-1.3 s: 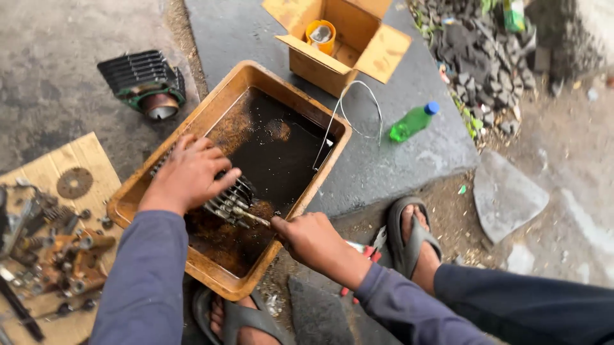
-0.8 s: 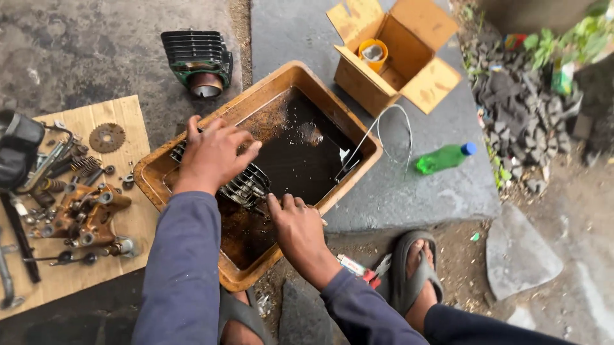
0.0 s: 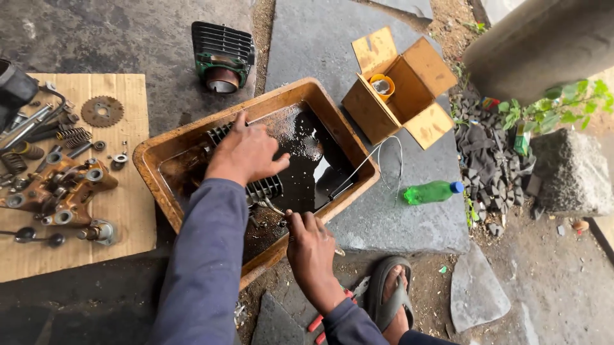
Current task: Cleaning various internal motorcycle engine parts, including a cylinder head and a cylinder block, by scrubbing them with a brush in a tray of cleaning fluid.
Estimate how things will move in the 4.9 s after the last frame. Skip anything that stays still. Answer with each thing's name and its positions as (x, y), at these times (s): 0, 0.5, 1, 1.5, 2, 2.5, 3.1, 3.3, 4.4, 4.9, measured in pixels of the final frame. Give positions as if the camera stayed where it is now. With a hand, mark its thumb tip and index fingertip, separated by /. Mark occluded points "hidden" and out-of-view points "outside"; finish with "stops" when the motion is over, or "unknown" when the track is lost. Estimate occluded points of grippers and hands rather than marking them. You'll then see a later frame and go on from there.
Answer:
finned metal cylinder head: (244, 165) (242, 165) (243, 165) (242, 161) (242, 156) (249, 157) (253, 157) (254, 155) (248, 161) (241, 156)
small scrubbing brush: (299, 225) (270, 229) (279, 238) (275, 209) (277, 206) (281, 211) (281, 206) (282, 199) (269, 216) (269, 218)
left hand: (287, 157)/(262, 152) (287, 153)/(259, 154) (286, 153)/(262, 151) (285, 148)/(260, 152) (287, 148)/(263, 143) (292, 147)/(271, 146) (297, 148)/(276, 149) (297, 145)/(279, 148) (289, 148)/(268, 150) (282, 144)/(258, 146)
right hand: (293, 226)/(290, 214) (267, 226)/(270, 231) (279, 216)/(266, 219) (276, 218)/(279, 200) (284, 214)/(286, 212) (283, 212)/(287, 220) (293, 214)/(299, 210) (294, 212)/(294, 204) (274, 225)/(283, 226) (281, 213)/(264, 227)

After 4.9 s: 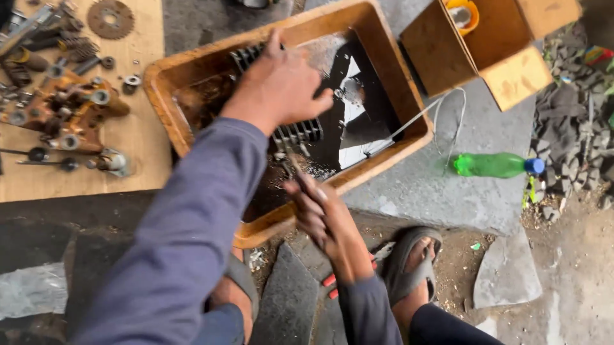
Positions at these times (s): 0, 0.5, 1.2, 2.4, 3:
finned metal cylinder head: (275, 101) (276, 122) (270, 114) (279, 123) (273, 123)
small scrubbing brush: (303, 184) (306, 177) (295, 183) (401, 198) (409, 202)
left hand: (329, 91)/(297, 90) (320, 106)/(296, 104) (325, 103)/(291, 107) (326, 89)/(295, 106) (317, 89)/(289, 112)
right hand: (317, 178)/(294, 192) (314, 208)/(315, 191) (308, 218)/(308, 194) (394, 207)/(392, 207) (469, 190)/(472, 181)

